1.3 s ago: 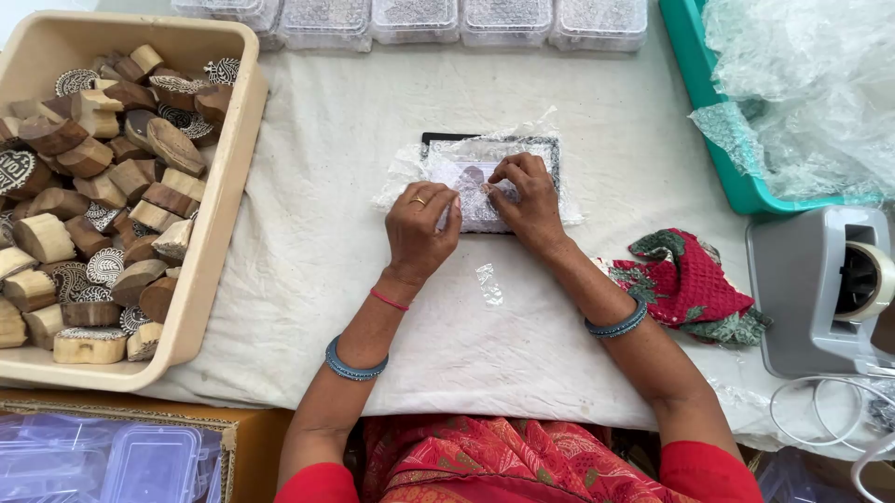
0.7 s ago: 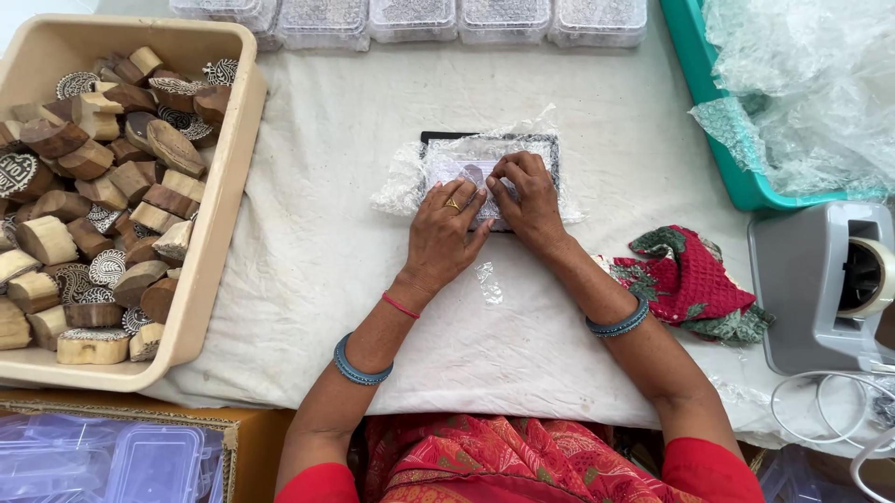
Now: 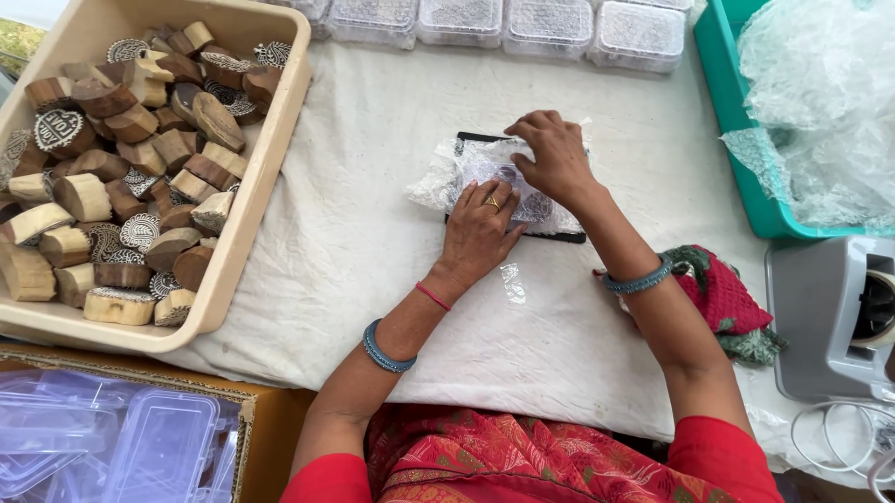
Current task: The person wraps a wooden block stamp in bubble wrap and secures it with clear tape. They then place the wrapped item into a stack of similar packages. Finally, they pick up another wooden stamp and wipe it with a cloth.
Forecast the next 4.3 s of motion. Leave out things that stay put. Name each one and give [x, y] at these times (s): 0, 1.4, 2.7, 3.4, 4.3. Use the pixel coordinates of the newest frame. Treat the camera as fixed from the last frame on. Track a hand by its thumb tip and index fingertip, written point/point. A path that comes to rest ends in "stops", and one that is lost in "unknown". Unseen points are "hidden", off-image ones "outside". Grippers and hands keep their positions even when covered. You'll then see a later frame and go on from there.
right hand: [513, 158]/[511, 135] [524, 113]/[528, 118] [533, 147]/[548, 149] [499, 152]/[508, 142] [525, 125]/[536, 135]

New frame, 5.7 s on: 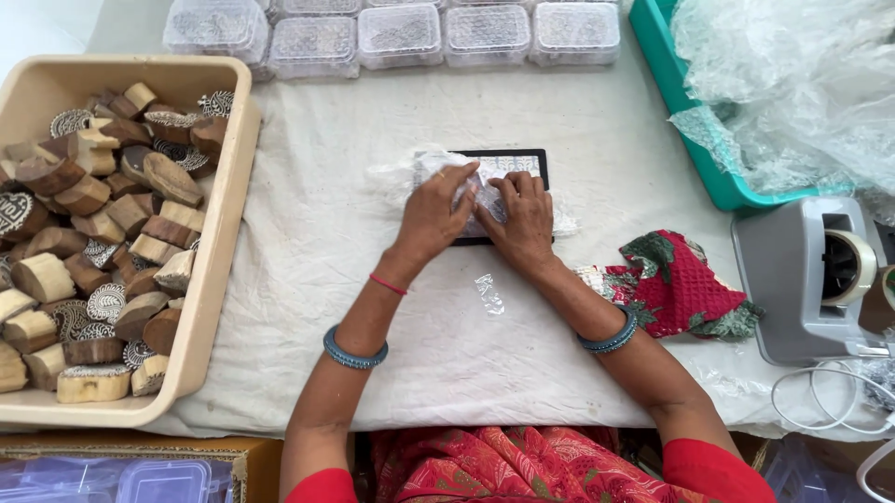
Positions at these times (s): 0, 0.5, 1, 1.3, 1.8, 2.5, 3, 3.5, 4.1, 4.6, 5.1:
bubble wrap sheet: [468, 193] [476, 201] [469, 199] [469, 200] [483, 198] [489, 200] [492, 197] stops
left hand: [475, 189]/[477, 170] [465, 176]/[482, 166] [467, 152]/[466, 152] [447, 130]/[444, 129] [481, 159]/[485, 151] [524, 154]/[526, 153] [527, 154]/[526, 151] [536, 145]/[540, 148] [538, 142]/[532, 151] [534, 129]/[527, 137] [526, 143]/[525, 152]
right hand: [475, 208]/[494, 181] [472, 209]/[490, 185] [473, 208]/[492, 184] [497, 186]/[498, 186] [548, 153]/[550, 146] [555, 158]/[560, 145] [542, 154]/[545, 148] [538, 155]/[548, 148] [541, 153]/[547, 151] [534, 153]/[538, 150] [532, 156]/[538, 155]

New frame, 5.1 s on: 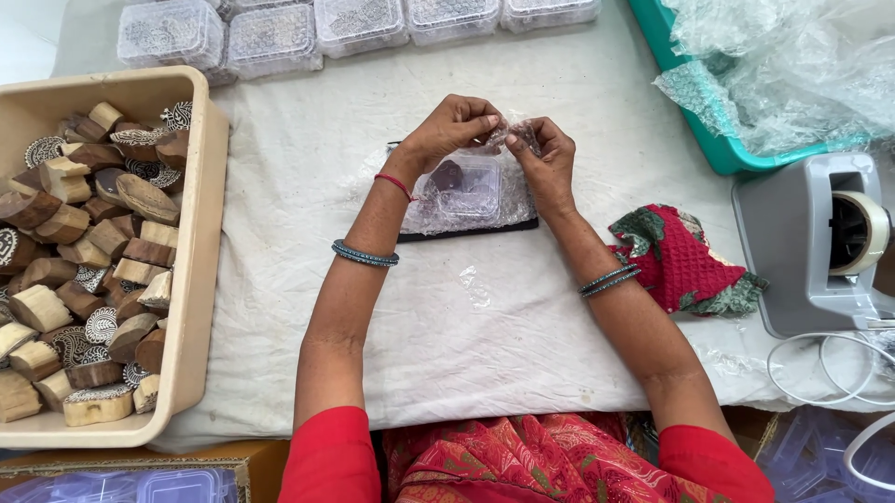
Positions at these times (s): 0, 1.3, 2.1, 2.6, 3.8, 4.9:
clear plastic box of stamps: [459, 186] [459, 186] [450, 192] [445, 197] [434, 200] [451, 199]
bubble wrap sheet: [471, 180] [473, 184] [450, 197] [439, 199] [416, 200] [449, 194]
left hand: [500, 121]/[501, 131] [502, 119]/[487, 123] [432, 164]/[433, 163] [425, 185]/[426, 176] [412, 191]/[405, 184] [425, 146]/[426, 149]
right hand: [506, 136]/[514, 134] [504, 136]/[516, 143] [477, 155]/[489, 122] [460, 162]/[459, 146] [424, 170]/[433, 162] [471, 146]/[473, 126]

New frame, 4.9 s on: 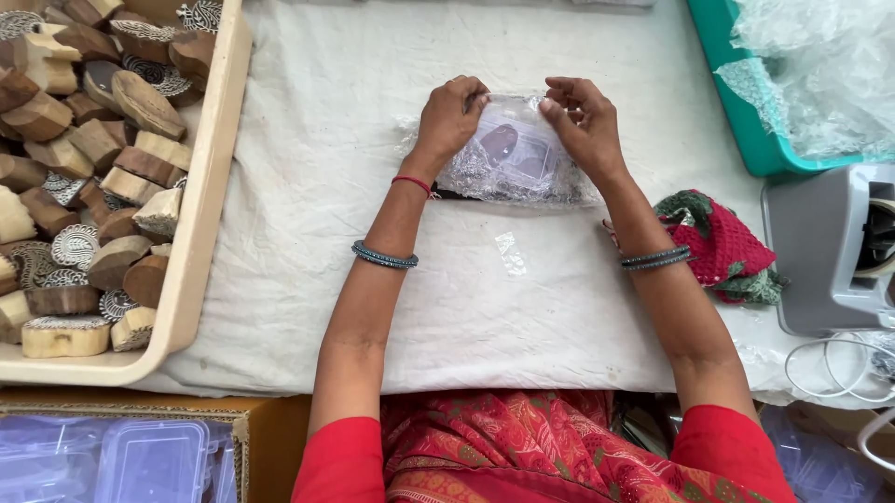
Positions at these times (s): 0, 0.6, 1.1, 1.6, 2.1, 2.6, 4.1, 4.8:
clear plastic box of stamps: [509, 154] [509, 154] [509, 154] [509, 154] [509, 154] [509, 154] [492, 149] [491, 149]
bubble wrap sheet: [503, 151] [504, 149] [503, 152] [499, 148] [505, 150] [503, 156] [485, 141] [487, 142]
left hand: [489, 97]/[486, 101] [482, 89]/[492, 85] [479, 90]/[491, 83] [504, 112]/[497, 86] [488, 103]/[493, 93] [422, 119]/[436, 113] [483, 182]/[482, 162] [487, 165]/[480, 134]
right hand: [545, 104]/[549, 85] [565, 95]/[558, 81] [506, 118]/[513, 97] [510, 85]/[518, 84] [540, 94]/[545, 89] [566, 148]/[560, 145] [526, 150]/[535, 148] [523, 147]/[537, 153]

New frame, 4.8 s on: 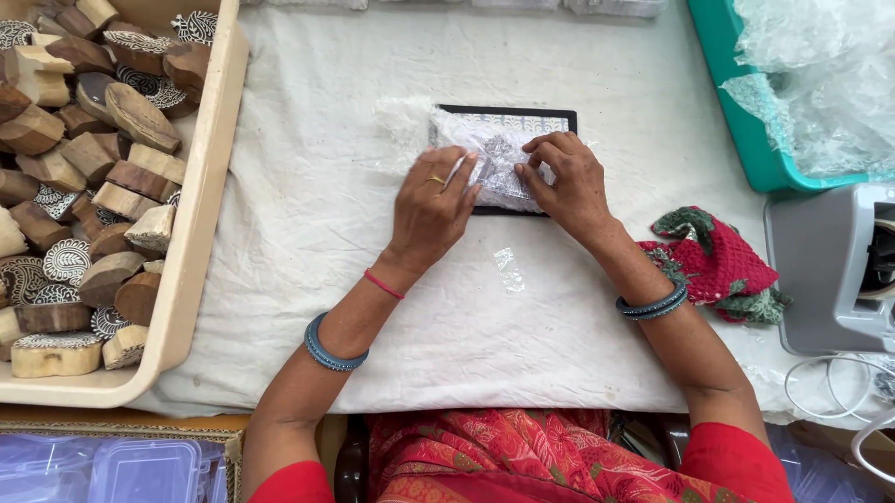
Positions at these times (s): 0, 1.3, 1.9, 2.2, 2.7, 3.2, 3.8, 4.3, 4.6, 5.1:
clear plastic box of stamps: [487, 166] [490, 163] [489, 161] [491, 162] [502, 162] stops
left hand: [480, 186]/[473, 155] [471, 167]/[462, 170] [502, 177]/[487, 177] [517, 207]/[497, 163] [505, 203]/[501, 160] [512, 205]/[501, 161] [506, 199]/[497, 162] [504, 204]/[497, 133] [508, 197]/[488, 180] [504, 199]/[491, 173]
right hand: [518, 166]/[533, 172] [512, 163]/[532, 170] [510, 162]/[529, 168] [517, 161]/[530, 163] [577, 186]/[544, 147] [545, 141]/[553, 105] [514, 163]/[513, 157] [508, 176]/[504, 169] [506, 192]/[500, 173] [542, 209]/[538, 178]

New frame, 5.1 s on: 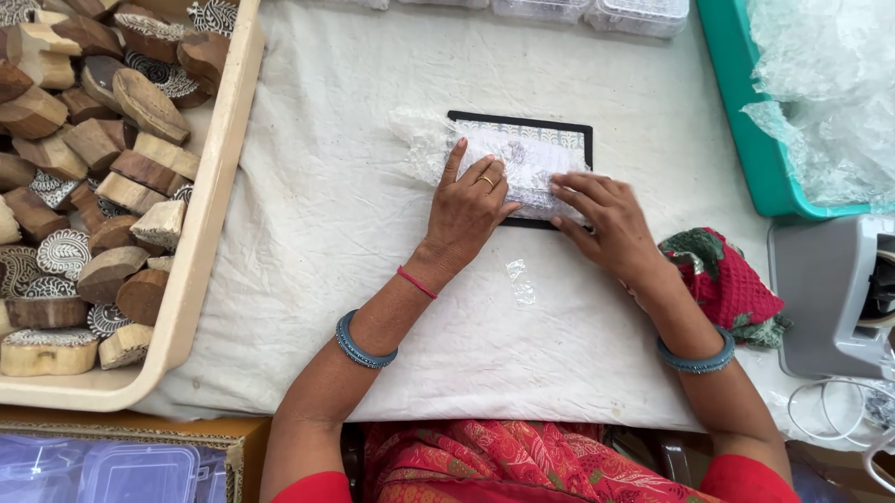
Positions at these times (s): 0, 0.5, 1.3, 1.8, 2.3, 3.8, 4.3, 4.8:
bubble wrap sheet: [503, 168] [509, 175] [510, 172] [511, 175] [507, 174] [516, 178] stops
left hand: [513, 208]/[502, 182] [498, 189]/[494, 182] [480, 164]/[466, 146] [468, 158]/[482, 143] [459, 181]/[465, 176] [498, 212]/[489, 188] [491, 217]/[487, 192] [485, 218]/[482, 193]
right hand: [553, 221]/[551, 189] [502, 183]/[498, 161] [499, 182]/[494, 167] [499, 181]/[492, 168] [497, 187]/[491, 173] [559, 233]/[552, 217] outside outside

